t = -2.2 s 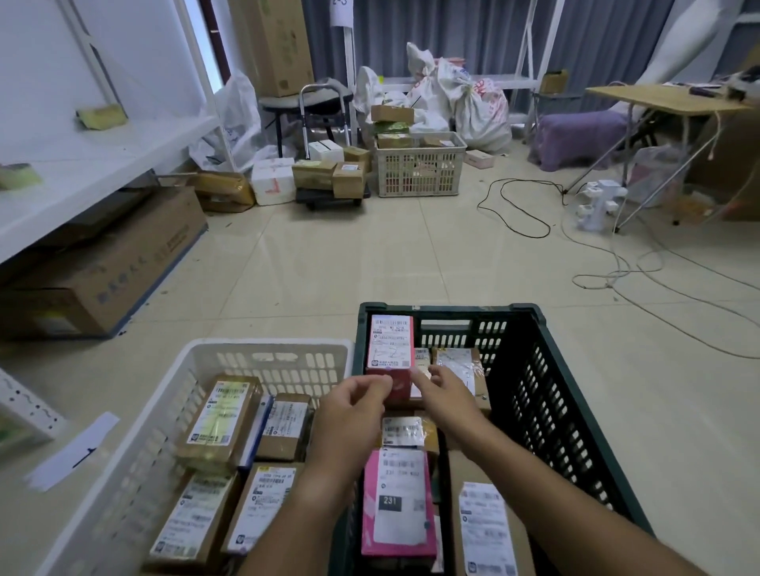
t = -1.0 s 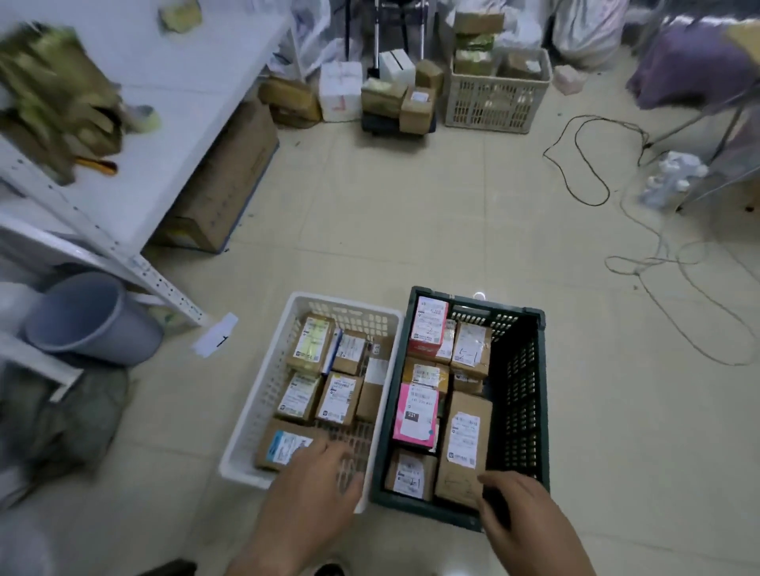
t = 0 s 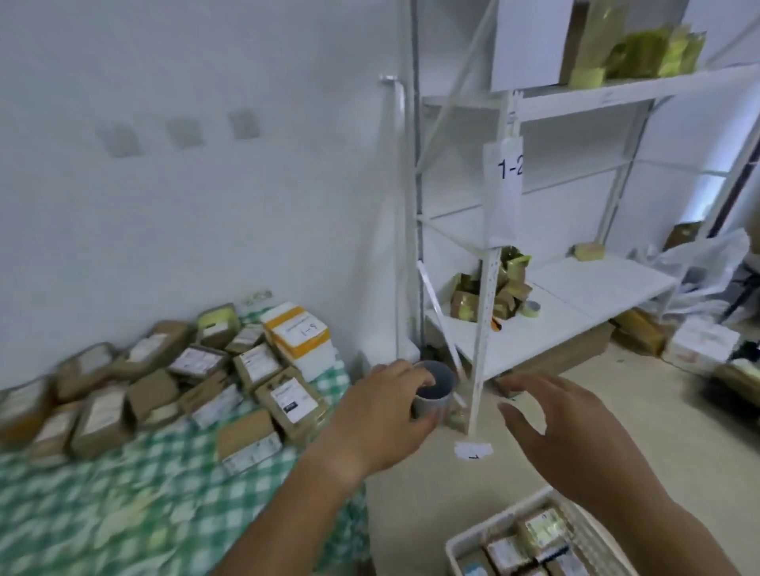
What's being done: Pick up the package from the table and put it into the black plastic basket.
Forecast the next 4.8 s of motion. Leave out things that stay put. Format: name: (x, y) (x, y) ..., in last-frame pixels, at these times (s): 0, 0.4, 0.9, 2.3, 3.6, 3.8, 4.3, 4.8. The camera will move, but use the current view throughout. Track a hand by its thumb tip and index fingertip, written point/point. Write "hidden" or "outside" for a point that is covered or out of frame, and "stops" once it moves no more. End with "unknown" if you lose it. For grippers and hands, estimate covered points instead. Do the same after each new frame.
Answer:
brown parcel with clear-taped label: (21, 411) (21, 411) (21, 411) (21, 411) outside outside outside outside
left hand: (439, 400)/(435, 373) (291, 473)/(286, 435) outside outside outside outside outside outside
right hand: (500, 403)/(496, 380) (380, 450)/(375, 424) outside outside outside outside outside outside

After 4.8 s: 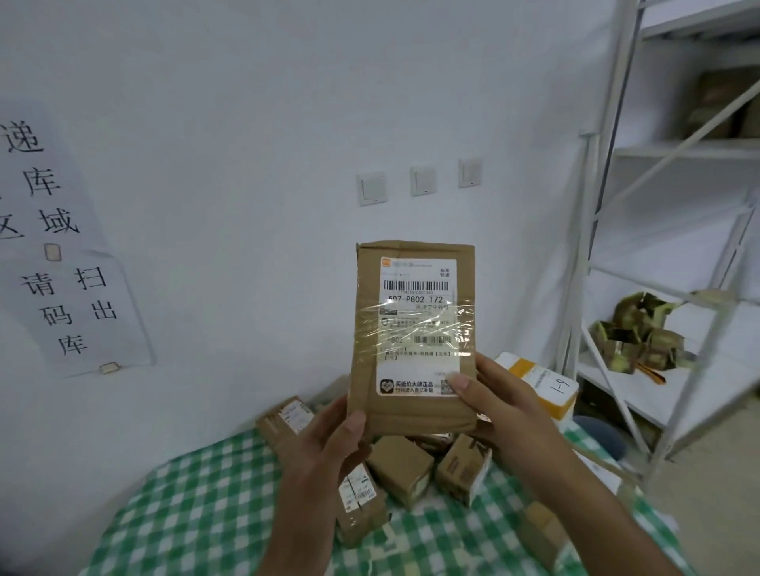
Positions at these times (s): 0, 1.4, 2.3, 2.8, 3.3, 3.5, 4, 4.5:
brown parcel with clear-taped label: (414, 337) outside outside outside outside outside outside outside
left hand: (362, 424)/(364, 391) outside outside outside outside outside outside outside
right hand: (454, 379)/(443, 340) outside outside outside unknown

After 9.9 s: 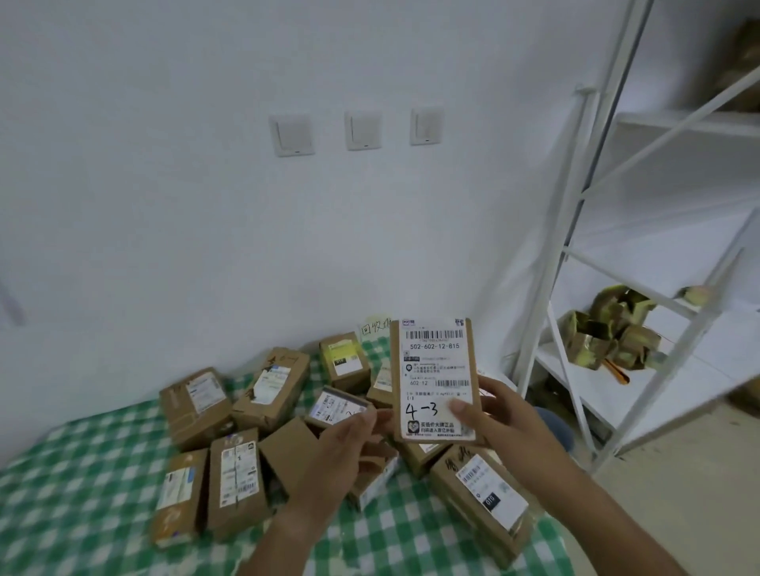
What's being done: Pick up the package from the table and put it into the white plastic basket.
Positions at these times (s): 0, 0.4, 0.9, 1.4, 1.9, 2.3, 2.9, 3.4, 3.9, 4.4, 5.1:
cardboard box marked 4-3: (435, 380) (505, 401) (549, 425) (555, 380) (505, 238) (486, 125) (540, 58) (682, 52) outside outside hidden
small box with blue-cornered, red-dot label: (375, 479) (371, 474) (367, 470) (370, 401) (318, 250) (222, 149) (216, 96) (318, 90) (456, 176) outside hidden
right hand: (451, 404)/(457, 376) (521, 428)/(527, 402) (563, 449)/(568, 430) (575, 404)/(572, 381) (537, 275)/(525, 241) (547, 174)/(510, 131) (599, 108)/(578, 57) outside/(740, 38) outside unknown

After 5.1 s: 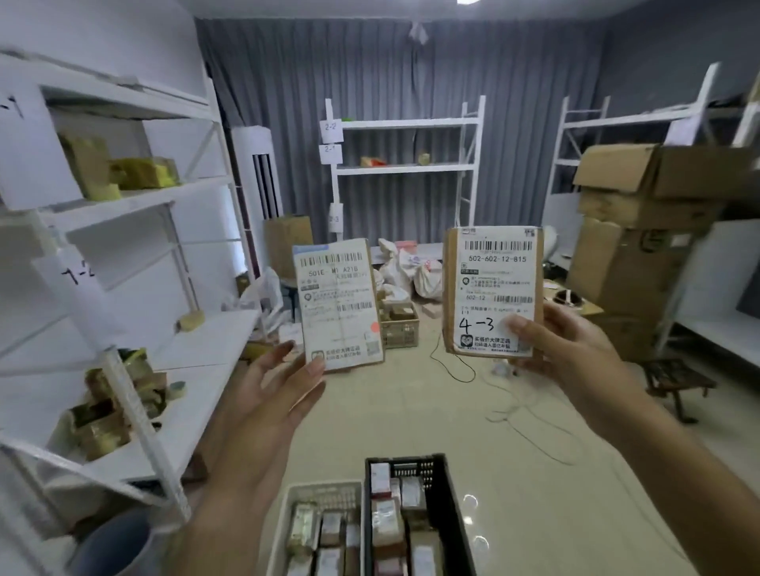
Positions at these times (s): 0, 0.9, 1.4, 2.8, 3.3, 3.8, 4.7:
cardboard box marked 4-3: (494, 291) (443, 327) (398, 344) (335, 538) (334, 546) (330, 517) (296, 445)
small box with blue-cornered, red-dot label: (338, 305) (340, 347) (319, 379) (294, 554) stops
left hand: (318, 374)/(300, 344) (332, 377)/(326, 374) (311, 409)/(308, 410) outside outside outside (271, 416)/(272, 418)
right hand: (515, 322)/(509, 298) (453, 345)/(456, 339) (407, 357)/(409, 356) (330, 532)/(340, 538) (329, 545)/(338, 550) (331, 524)/(336, 525) (301, 401)/(303, 395)

